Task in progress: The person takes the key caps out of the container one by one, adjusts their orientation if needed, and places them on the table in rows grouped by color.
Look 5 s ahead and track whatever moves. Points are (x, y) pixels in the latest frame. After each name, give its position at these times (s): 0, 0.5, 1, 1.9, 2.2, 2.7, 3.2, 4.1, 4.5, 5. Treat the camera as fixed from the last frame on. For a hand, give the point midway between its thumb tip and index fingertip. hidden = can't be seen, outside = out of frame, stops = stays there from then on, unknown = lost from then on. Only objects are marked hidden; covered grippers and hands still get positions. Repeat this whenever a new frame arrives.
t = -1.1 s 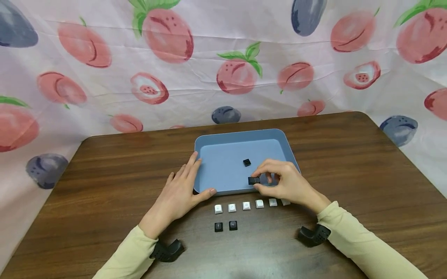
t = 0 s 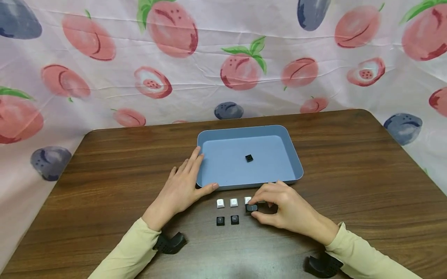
wide black keycap: (251, 208) (250, 217) stops
small square black keycap: (249, 158) (249, 158) (249, 158) (249, 158) (249, 158) (249, 158) (250, 159) (255, 163) (258, 165) (257, 167)
right hand: (242, 209) (241, 218) (241, 217) (251, 190) (252, 176) (247, 165) (242, 163) (248, 164) stops

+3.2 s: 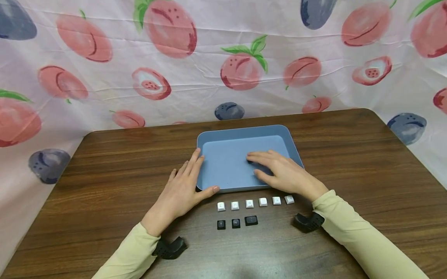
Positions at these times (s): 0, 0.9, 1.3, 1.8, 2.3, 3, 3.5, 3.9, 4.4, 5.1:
small square black keycap: (250, 160) (255, 165) (257, 167) (257, 168) (257, 170) (259, 172) (259, 172) (258, 170) (257, 167) (268, 200)
right hand: (242, 164) (248, 166) (249, 168) (248, 169) (247, 170) (247, 173) (249, 175) (248, 171) (248, 169) (258, 201)

